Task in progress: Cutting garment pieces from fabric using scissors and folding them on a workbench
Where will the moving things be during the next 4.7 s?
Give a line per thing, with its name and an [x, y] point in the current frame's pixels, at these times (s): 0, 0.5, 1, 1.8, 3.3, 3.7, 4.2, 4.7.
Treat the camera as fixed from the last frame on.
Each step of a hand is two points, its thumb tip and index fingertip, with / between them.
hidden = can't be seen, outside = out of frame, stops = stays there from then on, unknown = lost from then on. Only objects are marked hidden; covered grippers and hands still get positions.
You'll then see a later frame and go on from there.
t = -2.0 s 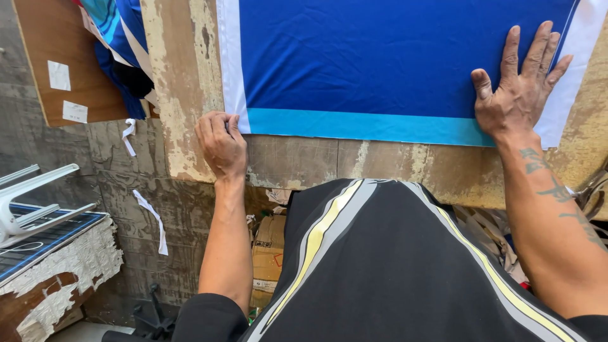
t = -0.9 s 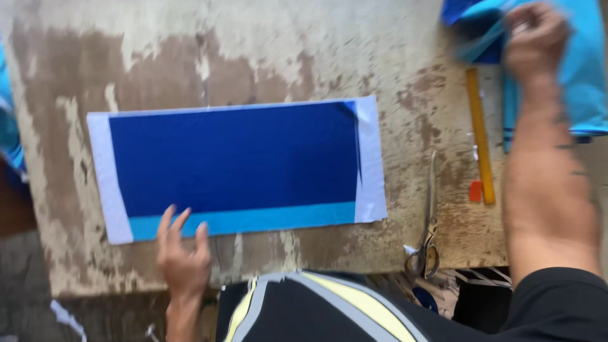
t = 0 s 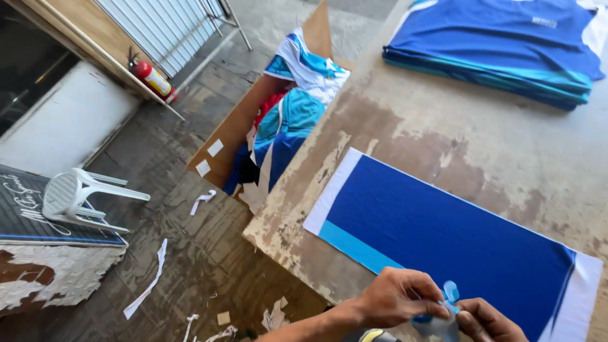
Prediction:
blue sleeve template piece with turquoise cuff: [445, 309] [456, 272] [512, 196] [448, 221] [436, 238] [432, 238] [433, 237] [493, 302]
left hand: [446, 313]/[441, 305] [410, 258]/[404, 236] [414, 149]/[410, 139] [369, 214]/[361, 213] [345, 243]/[340, 232] [345, 243]/[339, 231] [349, 231]/[349, 217] [369, 236]/[372, 217]
right hand: [459, 313]/[451, 315] [512, 320]/[521, 310] outside [508, 295]/[515, 294] [493, 330]/[513, 335] [490, 335]/[510, 338] [492, 329]/[511, 326] outside

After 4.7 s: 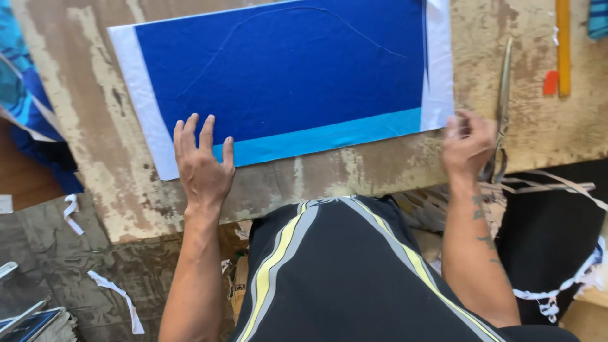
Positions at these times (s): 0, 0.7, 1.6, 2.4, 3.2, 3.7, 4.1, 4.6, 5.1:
large metal tailor's scissors: [502, 114] [502, 114] [447, 168] [441, 165] [444, 165] [415, 144] [413, 170] [410, 202] [380, 200]
left hand: [228, 139]/[212, 117] [388, 157]/[384, 132] [386, 153]/[382, 134] [385, 153]/[381, 137] [386, 153]/[381, 137] [394, 156]/[383, 137] [401, 147]/[381, 135] [385, 133]/[368, 122] [371, 121]/[364, 124]
right hand: [453, 119]/[458, 110] [494, 169]/[513, 133] [476, 202]/[459, 166] [465, 202]/[452, 164] [466, 196]/[451, 163] [469, 181]/[449, 159] unknown

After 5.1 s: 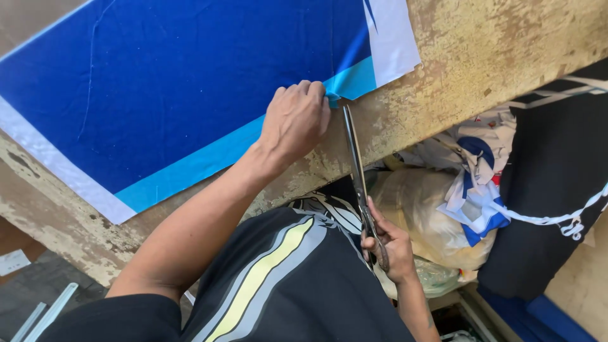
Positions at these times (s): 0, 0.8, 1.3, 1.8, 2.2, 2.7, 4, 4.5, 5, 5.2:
large metal tailor's scissors: [360, 185] [346, 159] [343, 148] [345, 144] [348, 138] [347, 131] [338, 130] [341, 97] [346, 69] [381, 78]
left hand: [324, 99]/[317, 105] [324, 94]/[321, 96] [325, 92]/[322, 95] [323, 93]/[321, 95] [322, 93]/[321, 94] [324, 92]/[323, 93] [320, 91]/[319, 94] [319, 92]/[317, 96] [328, 95]/[324, 91] [337, 108]/[334, 93]
right hand: [362, 239]/[370, 200] [336, 215]/[352, 176] [331, 202]/[350, 165] [336, 202]/[351, 162] [342, 195]/[355, 153] [342, 191]/[356, 151] [317, 185]/[339, 152] [316, 153]/[340, 122] [334, 129]/[352, 99] [393, 134]/[397, 89]

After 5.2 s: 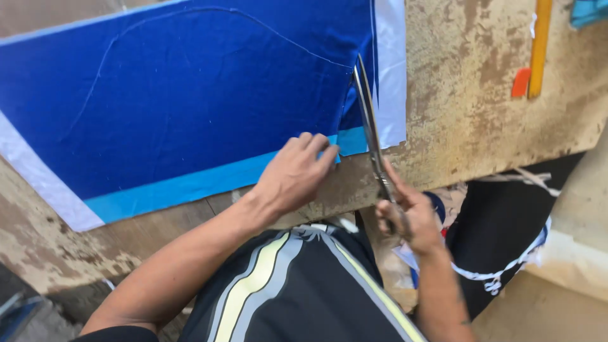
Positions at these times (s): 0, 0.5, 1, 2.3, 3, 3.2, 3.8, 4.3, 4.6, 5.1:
large metal tailor's scissors: [374, 147] [445, 85] [410, 82] [361, 83] [352, 59] [343, 42] [330, 23] [314, 6] outside outside
left hand: [332, 165]/[333, 152] [366, 132]/[380, 111] [332, 131]/[304, 117] [330, 133]/[303, 118] [330, 132]/[303, 118] [328, 131]/[302, 118] [327, 131]/[302, 118] [328, 131]/[303, 117] [327, 131]/[302, 118] [327, 137]/[301, 117]
right hand: [376, 200]/[386, 159] [500, 124]/[466, 84] [466, 120]/[436, 80] [401, 143]/[387, 94] [396, 109]/[377, 64] [390, 86]/[369, 44] [381, 62]/[353, 25] [373, 44]/outside [372, 24]/outside outside

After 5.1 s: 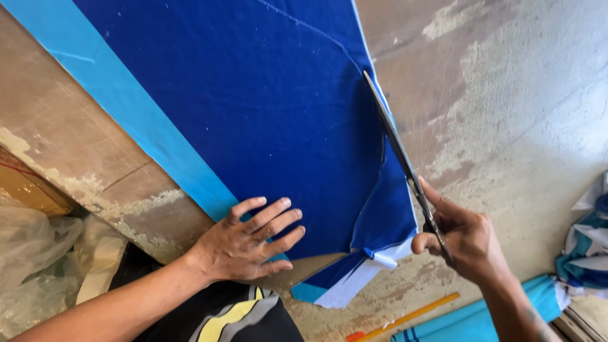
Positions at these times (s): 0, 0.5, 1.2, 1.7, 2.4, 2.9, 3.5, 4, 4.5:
large metal tailor's scissors: [407, 169] [420, 144] [428, 111] [396, 68] [335, 56] [292, 44] [236, 8] outside outside
left hand: [295, 267]/[302, 231] [294, 192]/[322, 175] [294, 190]/[315, 168] [297, 182]/[313, 162] [298, 211]/[299, 151] unknown
right hand: [410, 242]/[423, 180] [445, 210]/[436, 154] [474, 159]/[441, 102] [436, 141]/[419, 51] [371, 147]/[358, 44] [314, 151]/[327, 56] [242, 110]/[274, 26] [174, 82]/[226, 2] outside

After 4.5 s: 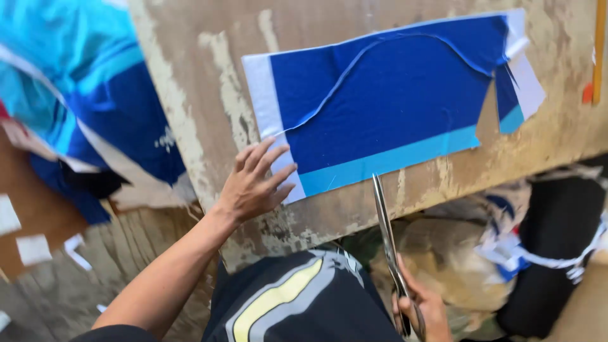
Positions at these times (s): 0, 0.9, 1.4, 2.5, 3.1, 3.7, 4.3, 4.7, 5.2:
large metal tailor's scissors: [391, 256] [300, 237] [306, 231] [375, 231] [358, 201] [349, 180] [343, 170] [413, 204] [440, 182]
blue fabric panel with white edges and turquoise stripe: [391, 105] [391, 105] [391, 105] [391, 105] [391, 105] [391, 105] [391, 105] [343, 45] [361, 36]
left hand: [293, 178]/[293, 164] [300, 179]/[308, 163] [300, 178]/[308, 162] [308, 180]/[310, 157] [311, 185]/[310, 147] [309, 157]/[279, 96] [302, 163]/[273, 86] [258, 51]/[269, 36] [243, 76]/[251, 62]
right hand: [399, 294]/[399, 253] [274, 266]/[297, 240] [284, 266]/[297, 242] [391, 265]/[374, 232] [377, 238]/[365, 202] [378, 214]/[357, 180] [365, 208]/[353, 170] [421, 246]/[420, 202] [471, 205]/[433, 177]

